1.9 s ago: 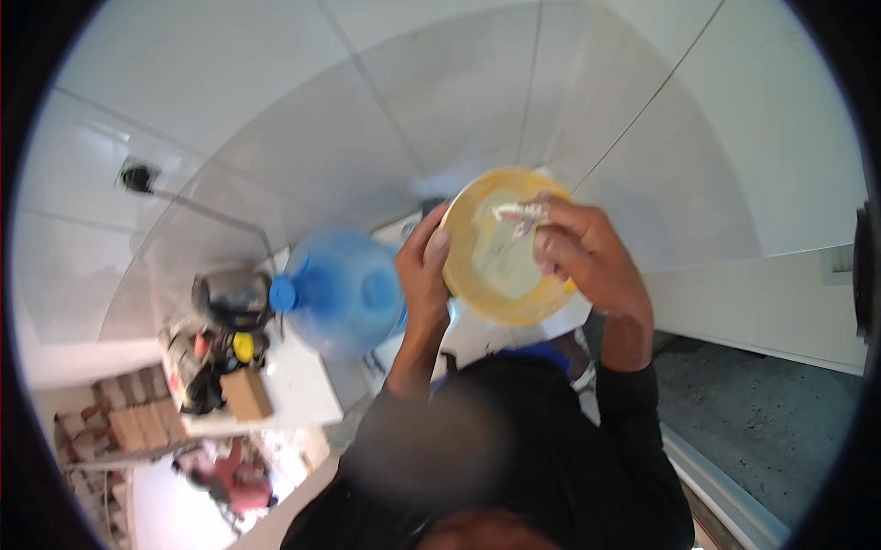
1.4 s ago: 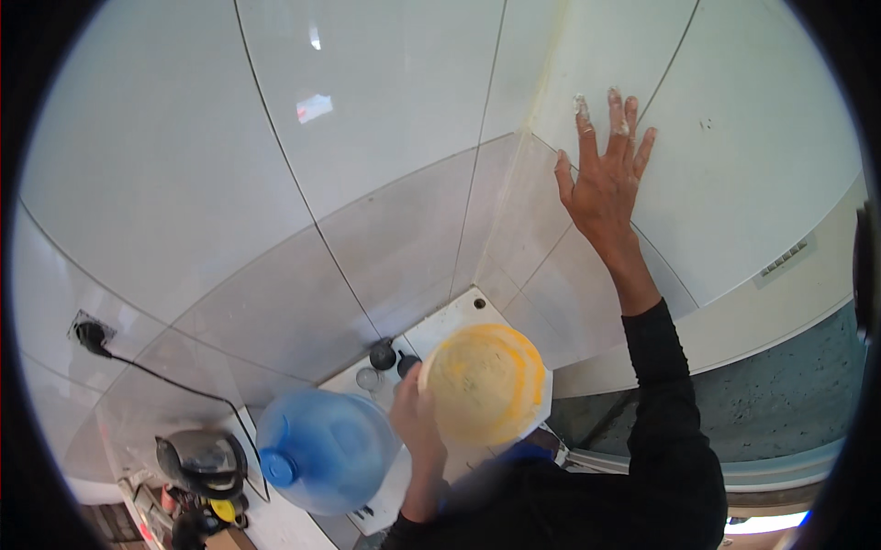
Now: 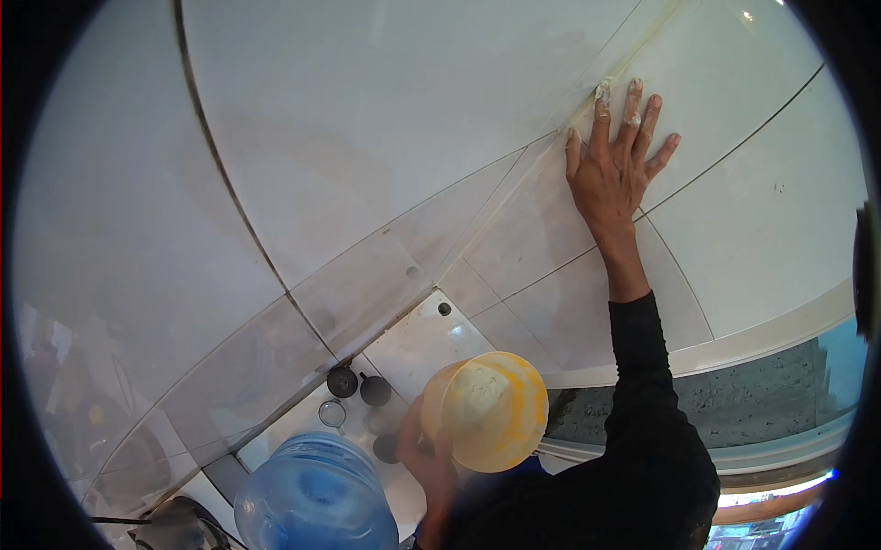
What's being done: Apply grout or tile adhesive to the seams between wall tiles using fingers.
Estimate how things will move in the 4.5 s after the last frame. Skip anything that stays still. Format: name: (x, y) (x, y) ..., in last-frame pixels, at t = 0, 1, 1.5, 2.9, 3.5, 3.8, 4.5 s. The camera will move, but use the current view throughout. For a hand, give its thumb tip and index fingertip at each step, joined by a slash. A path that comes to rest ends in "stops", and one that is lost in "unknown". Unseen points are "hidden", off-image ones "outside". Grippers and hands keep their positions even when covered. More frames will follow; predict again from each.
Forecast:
yellow plastic grout bowl: (486, 411) (484, 411) hidden (489, 409) (489, 406) (479, 405) (447, 417)
right hand: (571, 132)/(598, 90) (582, 136)/(599, 90) (562, 161)/(578, 116) (653, 129)/(641, 71) (621, 168)/(595, 116) (582, 278)/(575, 229) (560, 353)/(569, 320)

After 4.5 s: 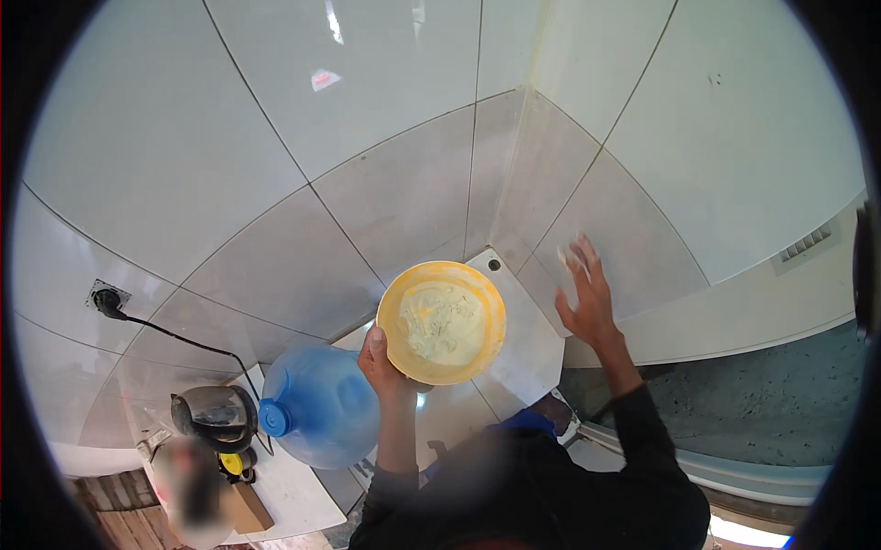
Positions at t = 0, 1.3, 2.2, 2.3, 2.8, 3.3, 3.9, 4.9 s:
yellow plastic grout bowl: (442, 323) (386, 388) (385, 385) (386, 386) (381, 386) (392, 381) (395, 377) (403, 366)
left hand: (374, 328)/(394, 316) (316, 404)/(335, 367) (318, 401)/(337, 369) (318, 402)/(337, 370) (330, 400)/(337, 370) (340, 393)/(350, 362) (332, 393)/(351, 365) (333, 384)/(355, 353)
right hand: (560, 291)/(565, 257) (452, 119)/(506, 115) (458, 112)/(516, 97) (458, 112)/(516, 100) (457, 110)/(514, 90) (464, 99)/(516, 65) (475, 84)/(518, 44) (474, 32)/outside

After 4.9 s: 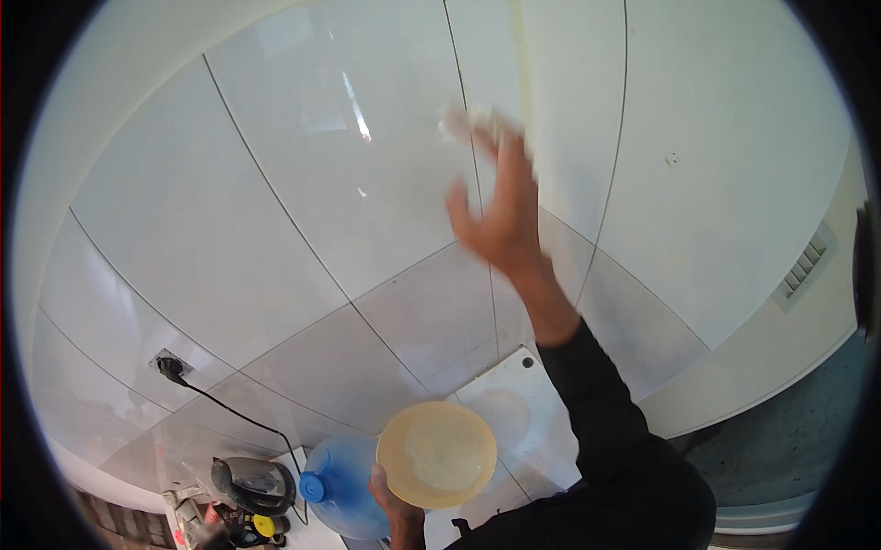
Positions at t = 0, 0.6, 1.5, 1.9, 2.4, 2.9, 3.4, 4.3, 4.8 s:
yellow plastic grout bowl: (436, 455) (475, 438) (464, 444) (477, 443) (476, 438) (477, 441) (491, 440) (482, 446) (487, 432)
left hand: (372, 465)/(394, 442) (413, 437)/(431, 432) (398, 448)/(407, 428) (424, 447)/(432, 426) (426, 441)/(436, 424) (426, 445)/(435, 427) (445, 440)/(446, 424) (439, 447)/(440, 432) (433, 429)/(442, 422)
right hand: (470, 181)/(479, 123) (611, 451)/(588, 440) (602, 343)/(589, 320) (570, 252)/(544, 223) (570, 250)/(551, 220) (576, 293)/(557, 265) (583, 287)/(569, 263) (565, 307)/(548, 278) (561, 434)/(533, 410)

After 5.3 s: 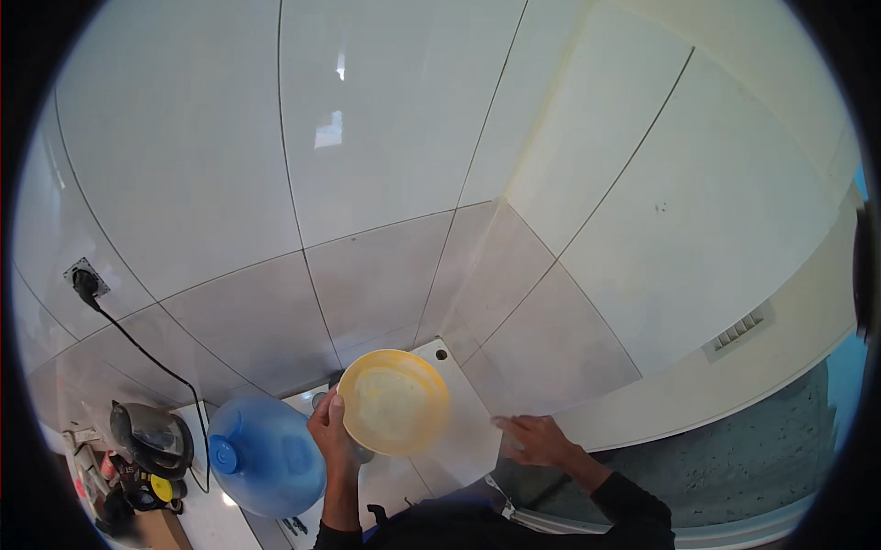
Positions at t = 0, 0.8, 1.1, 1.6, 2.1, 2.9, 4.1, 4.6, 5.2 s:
yellow plastic grout bowl: (394, 401) (423, 405) (427, 415) (427, 412) (426, 417) (436, 412) stops
left hand: (333, 394)/(346, 390) (367, 397)/(359, 370) (368, 402)/(363, 376) (372, 396)/(366, 378) (371, 404)/(369, 389) (395, 399)/(392, 386) stops
right hand: (508, 439)/(495, 420) (474, 415)/(452, 398) (431, 418)/(413, 400) (424, 420)/(404, 400) (525, 281)/(514, 245) (566, 132)/(565, 90) (555, 131)/(563, 90) (540, 164)/(549, 119) (553, 132)/(563, 89)

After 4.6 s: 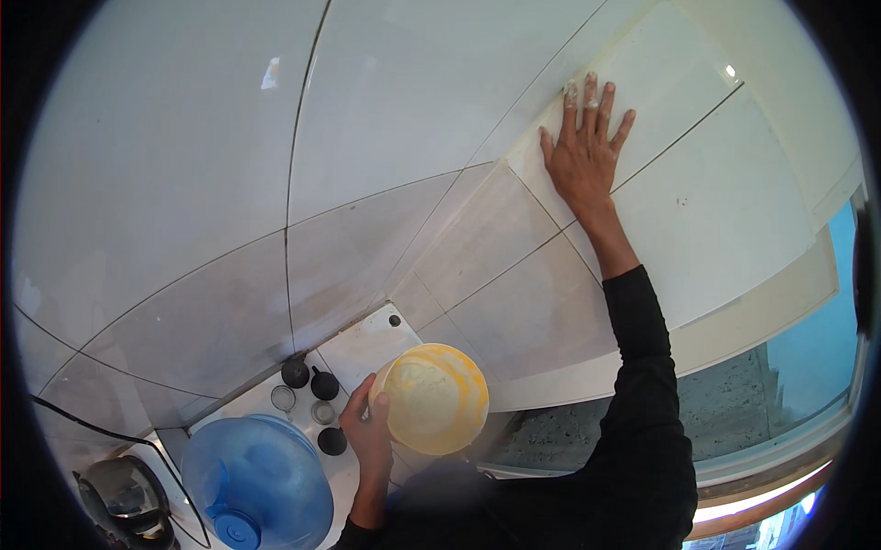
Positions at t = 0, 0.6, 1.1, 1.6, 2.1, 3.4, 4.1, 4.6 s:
yellow plastic grout bowl: (431, 399) (430, 399) (428, 402) (428, 397) (426, 391) (464, 411) (440, 407) (440, 408)
left hand: (385, 394)/(373, 377) (384, 394)/(373, 378) (380, 397)/(369, 381) (379, 394)/(368, 378) (377, 389)/(357, 363) (415, 405)/(396, 377) (381, 405)/(368, 386) (390, 400)/(376, 382)
right hand: (545, 130)/(569, 88) (568, 101)/(593, 62) (531, 152)/(557, 110) (529, 158)/(546, 118) (492, 398)/(475, 378) (452, 416)/(424, 397) (541, 305)/(535, 277) (560, 156)/(561, 126)

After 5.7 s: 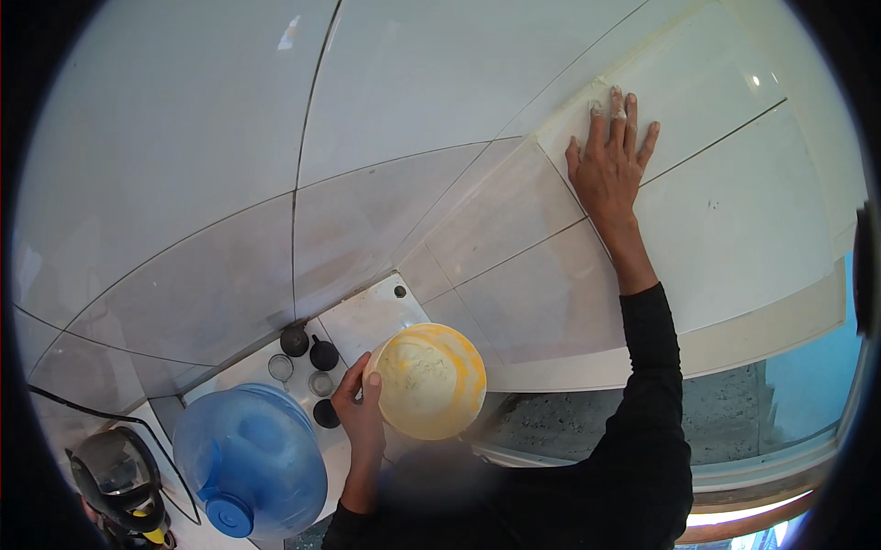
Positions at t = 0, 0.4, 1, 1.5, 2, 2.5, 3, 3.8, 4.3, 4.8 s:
right hand: (579, 139)/(596, 105) (580, 116)/(612, 82) (574, 124)/(602, 93) (578, 130)/(605, 101) unknown

